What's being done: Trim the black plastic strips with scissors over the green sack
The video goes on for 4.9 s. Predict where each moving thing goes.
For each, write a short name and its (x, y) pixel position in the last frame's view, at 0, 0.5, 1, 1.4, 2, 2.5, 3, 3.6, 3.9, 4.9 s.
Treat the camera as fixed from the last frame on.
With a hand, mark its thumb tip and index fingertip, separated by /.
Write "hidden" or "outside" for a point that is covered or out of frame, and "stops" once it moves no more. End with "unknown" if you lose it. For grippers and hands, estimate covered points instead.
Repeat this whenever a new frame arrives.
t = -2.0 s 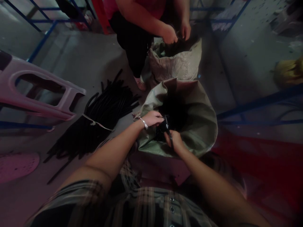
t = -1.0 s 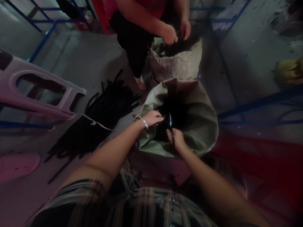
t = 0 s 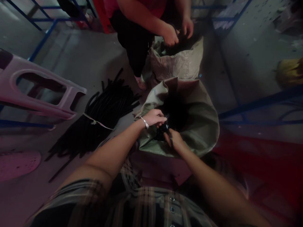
black-handled scissors: (169, 131) (168, 132) (170, 131) (170, 130) (169, 131) (170, 130) (169, 129) (178, 126) (174, 128) (165, 131)
left hand: (168, 120)/(164, 119) (165, 120)/(163, 120) (167, 121)/(165, 123) (166, 118)/(165, 121) (169, 114)/(165, 117) (169, 114)/(166, 119) (168, 114)/(166, 118) (162, 108)/(160, 112) (151, 103)/(151, 107) (117, 102)/(118, 107)
right hand: (164, 134)/(166, 136) (165, 134)/(167, 139) (166, 134)/(167, 136) (167, 132)/(168, 138) (164, 132)/(164, 132) (166, 132)/(166, 132) (167, 132)/(167, 137) (171, 125)/(171, 129) (168, 129)/(173, 133) (164, 131)/(166, 133)

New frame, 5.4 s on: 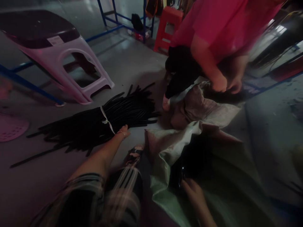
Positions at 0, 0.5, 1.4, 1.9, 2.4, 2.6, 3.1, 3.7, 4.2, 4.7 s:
black-handled scissors: (183, 177) (182, 178) (182, 178) (204, 175) (220, 178) (226, 179) (226, 181) (271, 210) (216, 182) (212, 182)
black plastic strip: (135, 125) (134, 127) (161, 126) (231, 164) (210, 164) (211, 169) (204, 166) (205, 162) (209, 162) (207, 157)
left hand: (132, 134)/(128, 126) (132, 131)/(130, 127) (166, 128)/(165, 126) (255, 178)/(240, 157) (212, 175)/(211, 156) (215, 177)/(214, 166) (213, 171)/(211, 165) (211, 168)/(208, 166) (215, 169)/(213, 164) (213, 163)/(211, 160)

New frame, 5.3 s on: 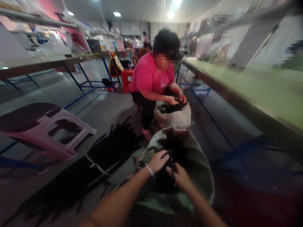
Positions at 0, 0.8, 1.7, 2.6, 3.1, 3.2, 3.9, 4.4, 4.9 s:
black-handled scissors: (172, 167) (174, 169) (173, 178) stops
black plastic strip: (165, 155) (163, 155) (165, 162) (164, 163) (163, 160) (163, 159) (163, 156) (163, 161) (164, 162)
left hand: (168, 154)/(170, 154) (168, 156)/(169, 158) (168, 165)/(168, 169) (167, 166)/(166, 169) (165, 162)/(164, 164) (165, 162)/(164, 163) (165, 159)/(163, 162) (168, 163)/(166, 166) (168, 165)/(166, 168)
right hand: (168, 166)/(169, 167) (169, 169)/(173, 171) (169, 181)/(171, 188) (169, 186)/(172, 190) (168, 183)/(171, 188) (168, 183)/(170, 187) (169, 182)/(170, 186) (169, 181)/(170, 183) (170, 182)/(171, 186)

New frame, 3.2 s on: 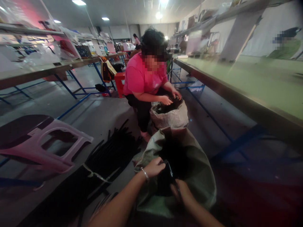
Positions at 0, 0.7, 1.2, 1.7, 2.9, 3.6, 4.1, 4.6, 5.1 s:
left hand: (165, 165)/(164, 166) (165, 161)/(163, 165) (167, 166)/(167, 169) (168, 167)/(166, 171) (164, 164)/(163, 168) (167, 169)/(165, 173) (164, 167)/(163, 170) stops

